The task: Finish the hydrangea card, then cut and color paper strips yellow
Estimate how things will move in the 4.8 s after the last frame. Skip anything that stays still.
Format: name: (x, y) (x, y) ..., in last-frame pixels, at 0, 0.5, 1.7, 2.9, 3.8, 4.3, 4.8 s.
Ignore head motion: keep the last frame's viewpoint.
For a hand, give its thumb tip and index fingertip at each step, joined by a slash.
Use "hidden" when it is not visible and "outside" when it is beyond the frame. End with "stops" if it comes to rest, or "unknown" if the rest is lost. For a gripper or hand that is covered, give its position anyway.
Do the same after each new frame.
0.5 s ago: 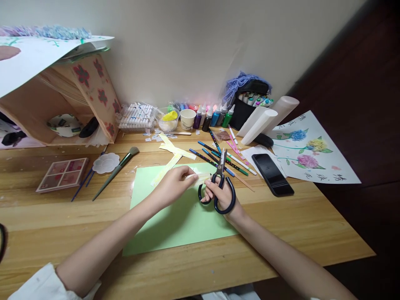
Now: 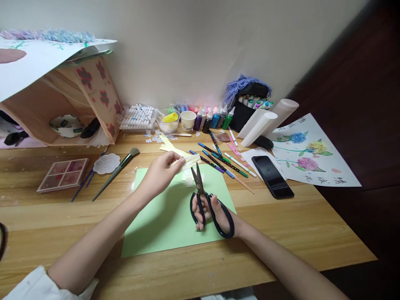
black-handled scissors: (204, 198) (205, 197) (202, 197) (206, 196) (217, 183) (207, 195) (206, 198)
pale yellow paper strip: (191, 160) (190, 166) (188, 166) (189, 165) (199, 175) (191, 162) (195, 167)
left hand: (185, 160)/(182, 165) (191, 165)/(186, 172) (189, 164)/(184, 172) (193, 166)/(185, 174) (202, 178)/(196, 186) (190, 161)/(180, 172) (195, 167)/(184, 178)
right hand: (213, 194)/(193, 211) (209, 195)/(200, 208) (216, 193)/(196, 210) (212, 197)/(199, 208) (202, 185)/(202, 188) (214, 186)/(195, 203) (213, 195)/(198, 210)

